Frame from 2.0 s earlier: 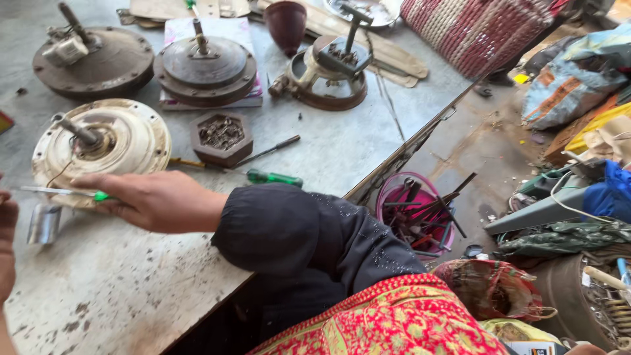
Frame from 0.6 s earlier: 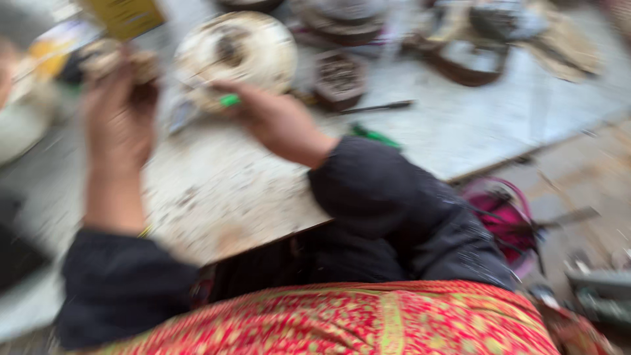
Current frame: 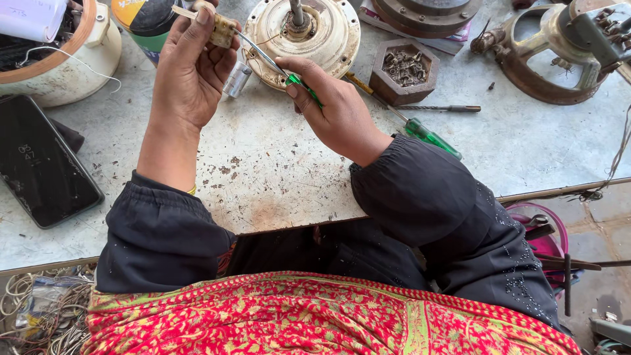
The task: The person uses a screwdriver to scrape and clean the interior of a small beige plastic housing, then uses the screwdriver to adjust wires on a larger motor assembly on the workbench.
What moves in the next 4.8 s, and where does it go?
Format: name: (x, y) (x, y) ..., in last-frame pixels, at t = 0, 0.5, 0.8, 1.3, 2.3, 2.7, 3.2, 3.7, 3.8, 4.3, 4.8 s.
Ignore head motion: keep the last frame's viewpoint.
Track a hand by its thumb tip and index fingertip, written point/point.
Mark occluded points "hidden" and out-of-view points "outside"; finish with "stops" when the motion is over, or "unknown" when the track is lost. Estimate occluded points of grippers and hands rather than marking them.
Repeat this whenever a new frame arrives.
green-handled screwdriver: (293, 80) (298, 79) (303, 75) (310, 71) (305, 64) (305, 64) (300, 65) (302, 63) stops
left hand: (200, 5)/outside (209, 12)/(210, 2) (214, 15)/outside (228, 18)/outside (219, 29)/(223, 31) (220, 24)/(222, 29) (218, 20)/(221, 22) (220, 23)/(223, 26) (220, 24)/(223, 26) (215, 22)/(222, 24) (214, 23)/(218, 29)
right hand: (287, 90)/(279, 60) (296, 87)/(283, 59) (299, 81)/(288, 57) (301, 80)/(303, 63) (302, 78)/(304, 50) (301, 77)/(301, 51) (297, 78)/(298, 54) (299, 75)/(301, 51) (300, 75)/(301, 48) (297, 78)/(302, 42) (304, 74)/(299, 43)

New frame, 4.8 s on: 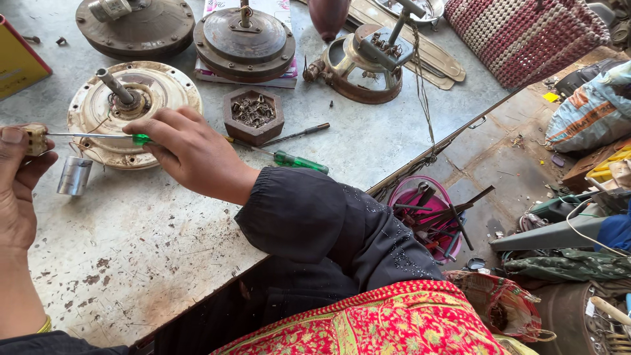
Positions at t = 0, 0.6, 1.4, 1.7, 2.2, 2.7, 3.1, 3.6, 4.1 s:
green-handled screwdriver: (140, 139) (141, 141) (145, 142) (141, 141) (143, 139) (154, 143) (148, 144) (150, 144) (148, 154)
left hand: (22, 130)/(32, 134) (25, 126)/(30, 129) (30, 125)/(19, 115) (25, 125)/(39, 128) (30, 127)/(38, 127) (21, 132)/outside (24, 134)/outside (24, 138)/(4, 112) (19, 134)/(10, 114)
right hand: (148, 150)/(129, 125) (146, 151)/(133, 128) (146, 154)/(134, 126) (143, 157)/(131, 126) (144, 154)/(135, 125) (148, 153)/(140, 134) (143, 153)/(130, 135) (147, 152)/(134, 137) (148, 151)/(132, 147)

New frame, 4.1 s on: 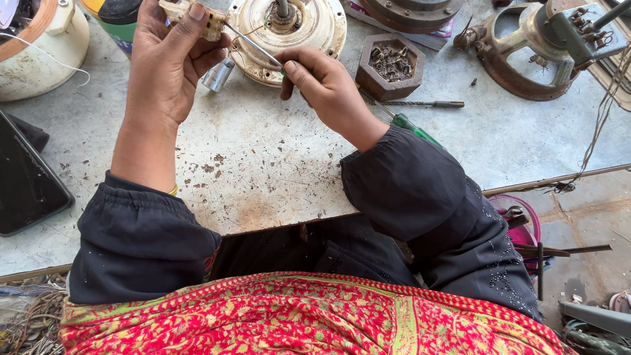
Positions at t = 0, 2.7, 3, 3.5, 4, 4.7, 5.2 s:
green-handled screwdriver: (285, 69) (297, 52) (297, 52) (295, 53) (291, 53) (298, 59) (303, 57)
small beige plastic housing: (197, 17) (196, 27) (186, 15) (190, 11) (188, 7) (195, 21) (204, 22)
left hand: (195, 9)/outside (187, 33)/(198, 31) (191, 21)/(183, 14) (201, 11)/outside (199, 3)/outside (201, 18)/outside (203, 19)/outside
right hand: (287, 65)/(273, 57) (292, 67)/(293, 33) (291, 64)/(285, 34) (298, 66)/(292, 35) (294, 69)/(284, 39) (293, 64)/(292, 43) (298, 61)/(296, 42)

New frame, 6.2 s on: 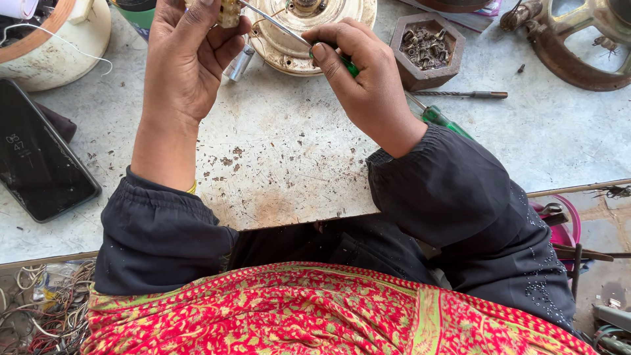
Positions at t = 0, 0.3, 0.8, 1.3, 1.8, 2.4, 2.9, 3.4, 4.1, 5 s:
green-handled screwdriver: (317, 50) (317, 51) (320, 44) (321, 36) (321, 39) (320, 38) (338, 29) (374, 29) (321, 48) (313, 57)
small beige plastic housing: (221, 10) (222, 11) (222, 10) (216, 8) (220, 9) (217, 9) (222, 14) (295, 89) (216, 28) (218, 33)
left hand: (203, 1)/outside outside (217, 2)/outside outside (215, 1)/outside (211, 1)/outside (219, 7)/(220, 4) (296, 91)/(295, 77) (176, 0)/(214, 13) (182, 3)/(231, 15)
right hand: (315, 48)/(308, 36) (315, 49)/(308, 38) (310, 55)/(320, 32) (316, 48)/(322, 26) (312, 49)/(319, 28) (318, 47)/(316, 24) (336, 41)/(342, 27) (346, 22)/(360, 16) (317, 59)/(318, 39) (315, 67)/(309, 49)

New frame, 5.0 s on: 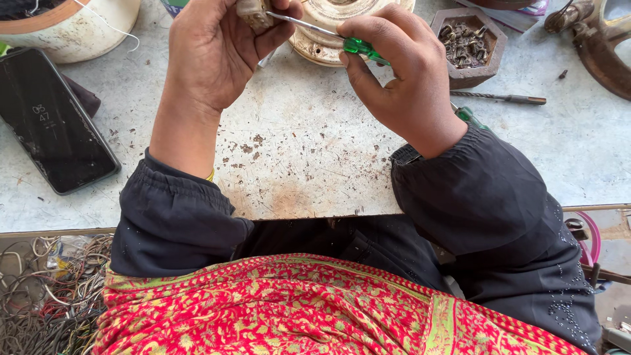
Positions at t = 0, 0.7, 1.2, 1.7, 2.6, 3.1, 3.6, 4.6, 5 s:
green-handled screwdriver: (352, 44) (358, 40) (330, 60) (356, 46) (355, 46) (357, 56) (362, 58) (362, 72) (362, 73)
small beige plastic housing: (253, 12) (271, 16) (283, 19) (261, 21) hidden hidden hidden outside outside
left hand: outside (240, 13)/(254, 16) (286, 16)/outside (262, 7)/outside unknown
right hand: (352, 55)/(349, 35) (352, 61)/(357, 21) (334, 68)/(325, 34) (347, 55)/(344, 37) (349, 54)/(353, 35) (348, 66)/(353, 47) (350, 69)/(352, 49) (352, 78)/(355, 56) (353, 76)/(357, 56)

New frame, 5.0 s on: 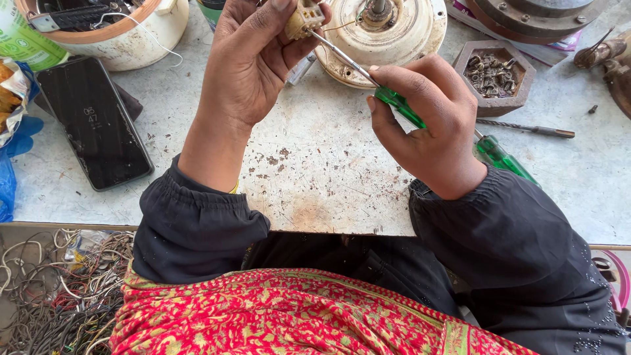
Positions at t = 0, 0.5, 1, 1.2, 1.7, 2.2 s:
green-handled screwdriver: (383, 93) (384, 95) (383, 96) (374, 96) (384, 98) (390, 127)
small beige plastic housing: (302, 19) (303, 24) (298, 28) (301, 43) (313, 52) (273, 61)
left hand: (276, 1)/(292, 1) (280, 7)/(292, 5) (291, 16)/(301, 10) (305, 30)/(315, 29) (312, 45)/(321, 47) (250, 61)/(281, 45)
right hand: (374, 95)/(378, 77) (376, 94)/(375, 76) (374, 96)/(371, 78) (371, 101)/(365, 82) (380, 107)/(373, 88) (376, 124)/(367, 112)

